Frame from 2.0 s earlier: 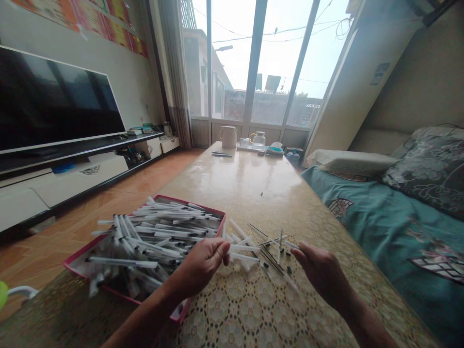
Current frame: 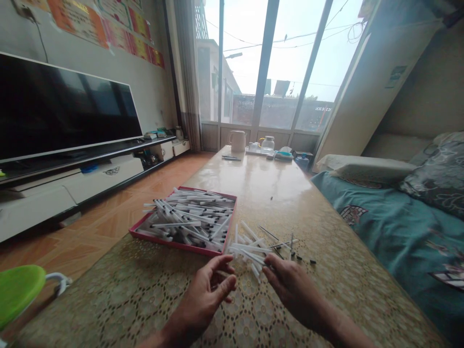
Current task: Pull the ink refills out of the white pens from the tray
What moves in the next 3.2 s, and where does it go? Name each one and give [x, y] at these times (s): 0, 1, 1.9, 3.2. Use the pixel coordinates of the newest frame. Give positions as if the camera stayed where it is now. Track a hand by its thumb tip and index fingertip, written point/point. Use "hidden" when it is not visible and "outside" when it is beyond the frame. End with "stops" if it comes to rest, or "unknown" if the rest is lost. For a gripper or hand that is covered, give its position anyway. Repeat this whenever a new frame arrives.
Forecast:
white pen: [251, 255] [244, 267] stops
left hand: [234, 273]/[233, 257] [242, 262]/[241, 265] [245, 261]/[242, 263] [246, 260]/[240, 261]
right hand: [265, 270]/[264, 276] [269, 273]/[275, 291] [272, 267]/[273, 288] [270, 264]/[269, 283]

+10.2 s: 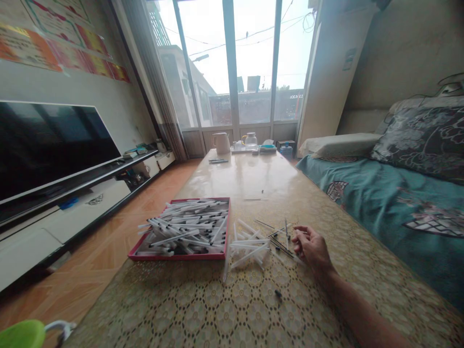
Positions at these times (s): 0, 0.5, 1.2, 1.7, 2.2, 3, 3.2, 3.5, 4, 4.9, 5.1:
white pen: hidden hidden [210, 226] [261, 242] [259, 268] [258, 271] [262, 269] [281, 239] [264, 235] [244, 247] [242, 249]
translucent pen cap: hidden hidden hidden hidden hidden [251, 272] [253, 269] [232, 251] [240, 250] hidden hidden
right hand: [295, 230]/[296, 230] [289, 228]/[288, 227] [263, 238]/[261, 239] [260, 243]/[260, 253] [267, 272]/[272, 284] [262, 273]/[279, 282] [263, 274]/[278, 280] [277, 246]/[287, 257] [273, 242]/[267, 242] [269, 244]/[271, 261] [265, 249]/[268, 264]

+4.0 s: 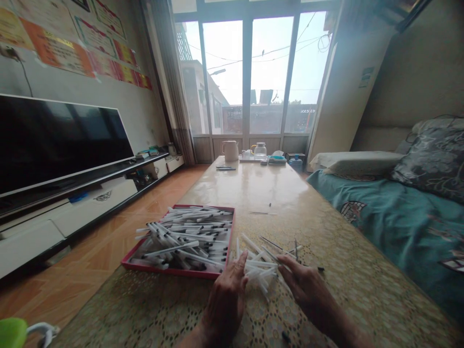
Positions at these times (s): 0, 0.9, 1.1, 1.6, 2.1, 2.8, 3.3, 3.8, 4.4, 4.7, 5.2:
white pen: [271, 256] [248, 269] [246, 271] [247, 273] [246, 272] [246, 272] [245, 271] [241, 267] [233, 260] [231, 259] [235, 255]
thin ink refill: hidden hidden hidden hidden hidden hidden hidden [268, 269] [285, 258] [280, 258] hidden
left hand: [244, 280]/[251, 254] [238, 269]/[237, 267] [238, 269]/[238, 268] [237, 270]/[236, 271] [238, 270]/[236, 271] [239, 269]/[237, 271] [237, 268]/[236, 270] [236, 267]/[235, 266] [239, 272]/[234, 252] [210, 271]/[218, 271] [191, 243]/[194, 248]
right hand: [282, 268]/[275, 266] [277, 269]/[278, 291] [273, 276]/[274, 295] [273, 277]/[274, 292] [271, 278]/[270, 284] [272, 272]/[271, 293] [271, 275]/[273, 288] [278, 265]/[281, 274] [288, 252]/[288, 244] [294, 252]/[294, 247] [295, 254]/[295, 251]

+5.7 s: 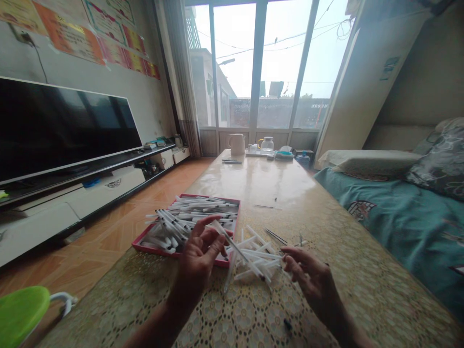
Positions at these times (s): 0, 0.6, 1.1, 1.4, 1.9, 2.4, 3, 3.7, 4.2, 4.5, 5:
white pen: [238, 250] [274, 279] [259, 281] [263, 291] [283, 251] [257, 263] [248, 258] [248, 258] [248, 258] [248, 259] [246, 253]
translucent pen cap: hidden [242, 272] [247, 279] [255, 290] [250, 271] [251, 284] [253, 288] stops
left hand: [227, 237]/[221, 220] [247, 277]/[243, 275] [254, 286]/[253, 285] [256, 294]/[251, 299] [247, 269]/[246, 288] [255, 274]/[257, 268] [237, 257]/[239, 256] [237, 257]/[239, 257] [237, 257]/[239, 257] [237, 256]/[239, 256] [232, 252]/[233, 254]
right hand: [288, 262]/[281, 255] [296, 257]/[282, 281] [268, 289]/[270, 295] [267, 295]/[278, 306] [288, 260]/[290, 271] [270, 276]/[270, 284] [277, 265]/[275, 284] [273, 269]/[271, 276] [274, 268]/[272, 281] [275, 266]/[272, 283] [275, 265]/[278, 275]

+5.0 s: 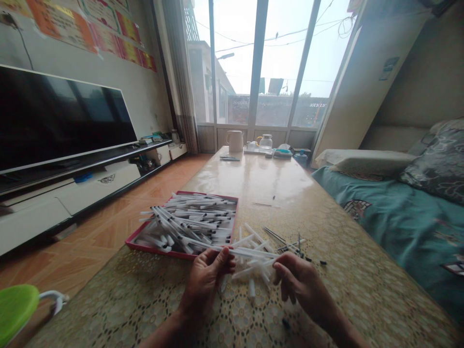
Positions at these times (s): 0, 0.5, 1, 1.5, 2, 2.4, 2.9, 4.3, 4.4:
white pen: hidden hidden hidden hidden hidden [194, 219] [213, 226] [263, 287] [281, 265]
translucent pen cap: hidden hidden hidden hidden hidden hidden hidden [252, 284] [228, 255]
thin ink refill: [271, 256] [271, 256] [282, 242] [278, 233] stops
left hand: [230, 251]/[232, 253] [232, 253]/[234, 252] [245, 265]/[233, 239] [238, 265]/[226, 237] [230, 275]/[233, 241] [196, 224]/[204, 223] [214, 228]/[219, 227] [248, 272]/[241, 296] [237, 255]/[234, 287]
right hand: [275, 264]/[277, 275] [284, 258]/[286, 265] [289, 242]/[291, 238] [292, 245]/[284, 240] [294, 247]/[287, 242] [293, 247]/[288, 244] [290, 251]/[283, 247] [274, 288]/[290, 303] [283, 273]/[297, 289]

